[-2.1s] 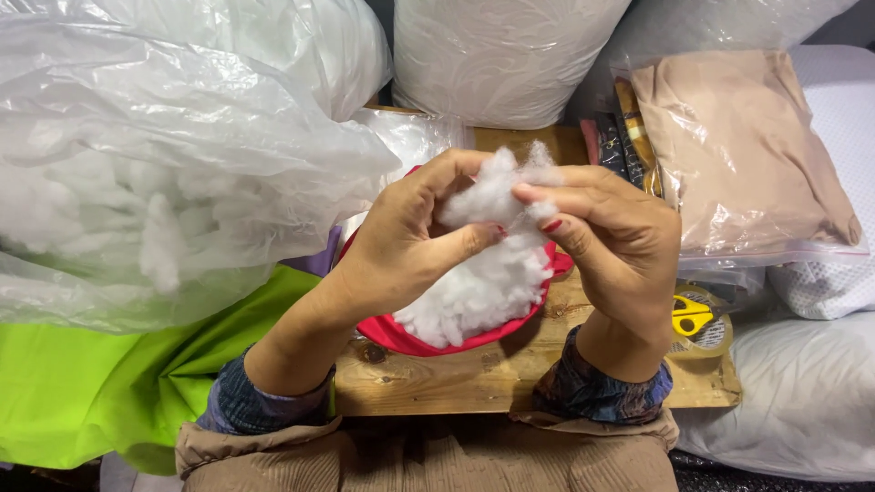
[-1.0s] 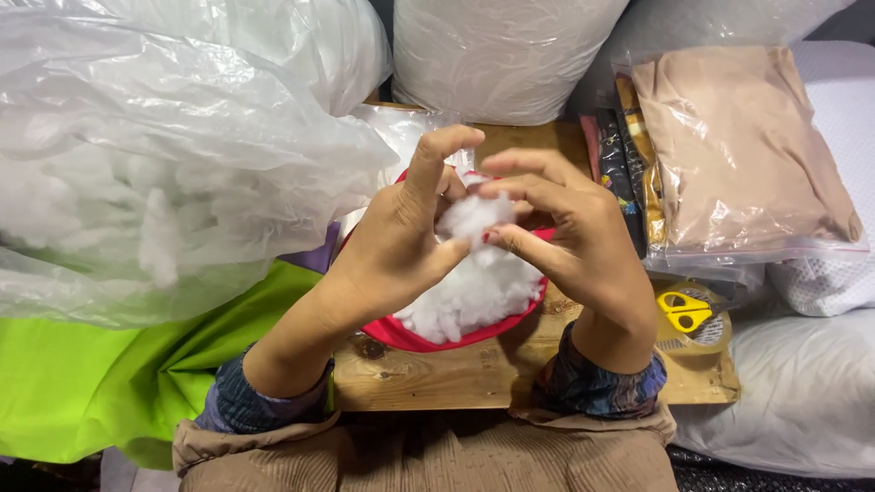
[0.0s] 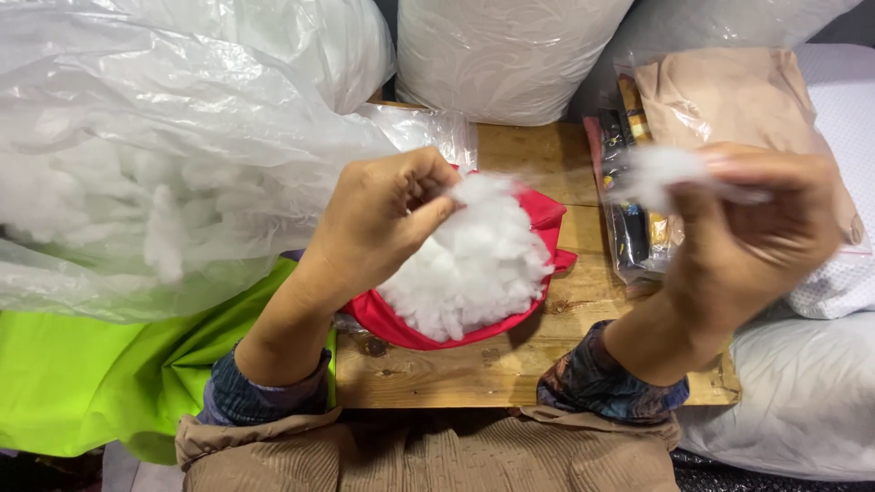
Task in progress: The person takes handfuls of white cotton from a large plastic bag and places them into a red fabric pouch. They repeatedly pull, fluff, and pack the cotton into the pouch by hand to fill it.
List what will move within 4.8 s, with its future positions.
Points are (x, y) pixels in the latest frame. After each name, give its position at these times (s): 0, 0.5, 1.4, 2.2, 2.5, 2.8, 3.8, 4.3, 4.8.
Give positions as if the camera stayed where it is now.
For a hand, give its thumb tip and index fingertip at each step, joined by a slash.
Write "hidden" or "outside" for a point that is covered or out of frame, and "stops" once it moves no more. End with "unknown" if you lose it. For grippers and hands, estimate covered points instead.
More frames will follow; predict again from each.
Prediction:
handful of white cotton: (659, 175) (481, 180) (564, 195) hidden hidden hidden hidden hidden hidden
left hand: (460, 202)/(450, 201) (471, 181)/(445, 175) (414, 177)/(425, 164) (428, 273)/(420, 231) (448, 257)/(435, 225) (499, 232)/(491, 178) (462, 247)/(458, 201) (164, 244)/(79, 200) (69, 173)/(38, 140)
right hand: (681, 180)/(727, 174) (504, 245)/(545, 173) (556, 193)/(575, 181) (448, 258)/(462, 238) (464, 249)/(466, 212) (506, 215)/(496, 169) (469, 238)/(477, 186) (175, 254)/(123, 216) (86, 179)/(102, 188)

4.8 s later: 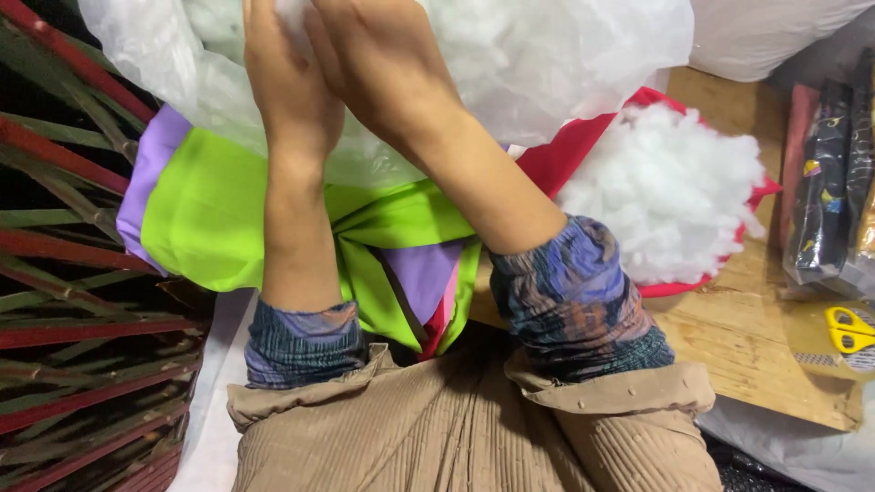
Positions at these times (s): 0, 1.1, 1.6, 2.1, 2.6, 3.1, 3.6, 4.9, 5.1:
handful of white cotton: hidden hidden hidden (567, 13) (780, 74) (851, 124) outside outside (771, 187)
left hand: (312, 10)/outside (422, 54)/(509, 72) (447, 114)/(420, 46) (394, 2)/outside (727, 230)/(743, 38) (803, 164)/(860, 73) (777, 140)/(801, 110) (704, 145)/(789, 95) (673, 180)/(696, 169)
right hand: (329, 21)/(349, 35) (470, 89)/(470, 49) (469, 21)/(481, 30) (549, 32)/(538, 8) (715, 69)/(743, 63) outside/(869, 86) outside (861, 218)/(861, 188) (735, 196)/(752, 181)

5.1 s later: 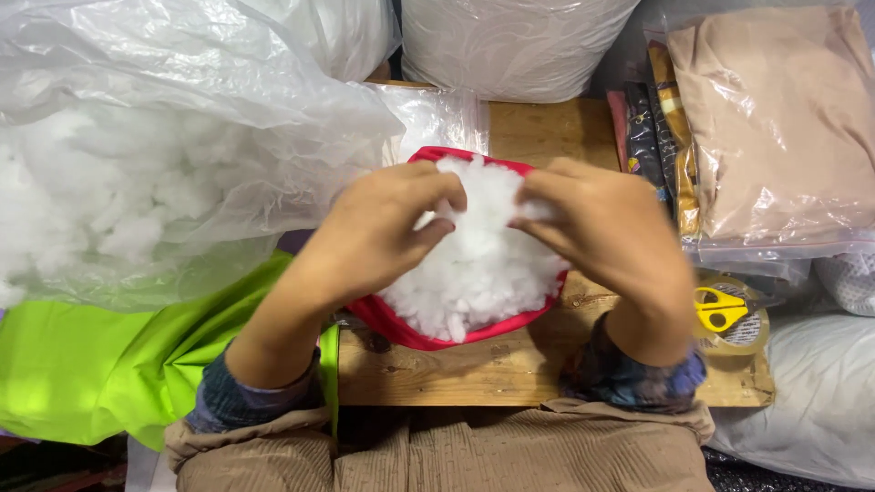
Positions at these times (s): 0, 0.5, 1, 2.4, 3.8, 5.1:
handful of white cotton: (530, 210) (562, 208) (537, 194) (496, 201) (519, 192) (626, 161)
left hand: (446, 226)/(457, 213) (447, 230)/(450, 211) (518, 271)/(512, 155) (434, 233)/(443, 223) (463, 210)/(468, 189) (415, 183)/(413, 175)
right hand: (508, 225)/(521, 207) (534, 231)/(520, 196) (564, 203)/(523, 146) (511, 212)/(496, 183) (515, 247)/(510, 152) (611, 172)/(620, 161)

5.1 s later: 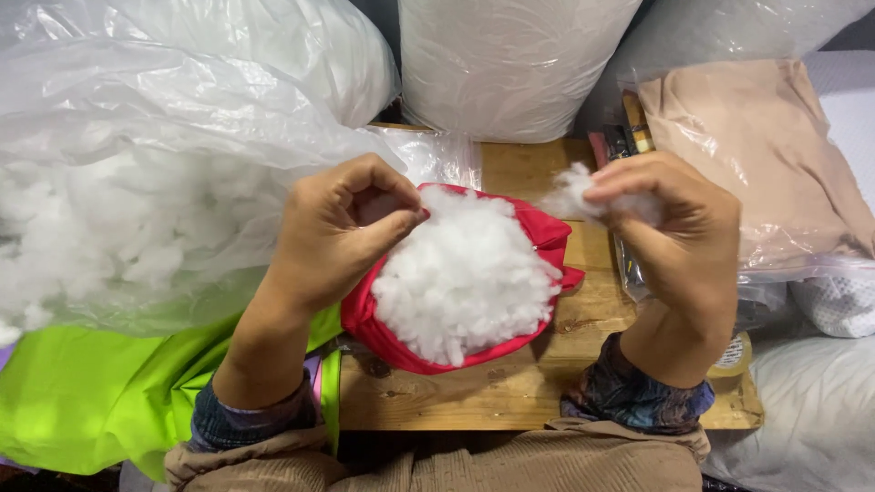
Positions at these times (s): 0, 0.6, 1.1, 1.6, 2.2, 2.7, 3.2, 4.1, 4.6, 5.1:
handful of white cotton: (599, 195) (567, 214) (503, 220) (559, 233) (490, 218) (594, 208) (488, 221) (465, 247) hidden hidden
left hand: (416, 215)/(415, 208) (456, 236)/(463, 224) (476, 233)/(476, 209) (474, 229)/(468, 187) (481, 247)/(474, 182) (467, 244)/(473, 183) (469, 247)/(478, 185) (439, 271)/(452, 254) (449, 269)/(454, 234) (460, 287)/(456, 242)
right hand: (587, 205)/(593, 195) (537, 228)/(525, 206) (514, 235)/(513, 214) (532, 250)/(537, 236) (517, 228)/(498, 218) (621, 195)/(613, 163) (475, 249)/(478, 209) (486, 254)/(480, 256) (524, 253)/(501, 223) (455, 262)/(448, 225)

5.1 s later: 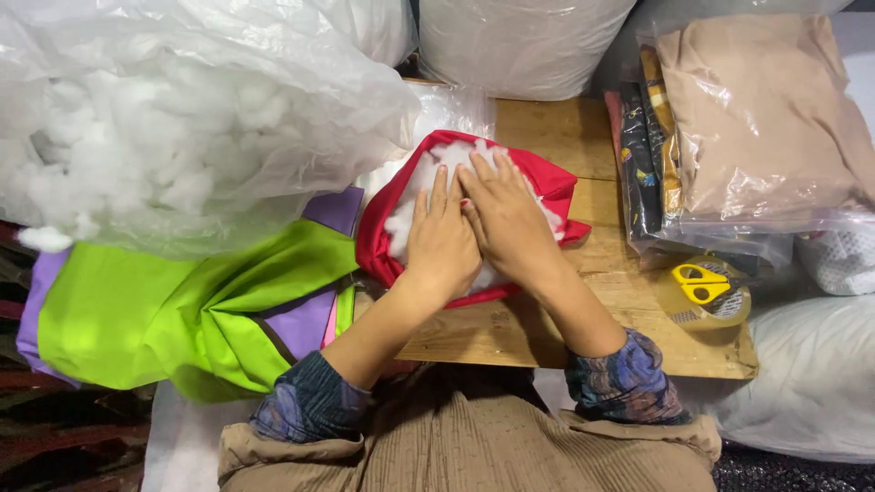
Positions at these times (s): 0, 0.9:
left hand: (469, 231)/(468, 189) (445, 237)/(435, 190)
right hand: (465, 203)/(460, 169) (473, 228)/(470, 190)

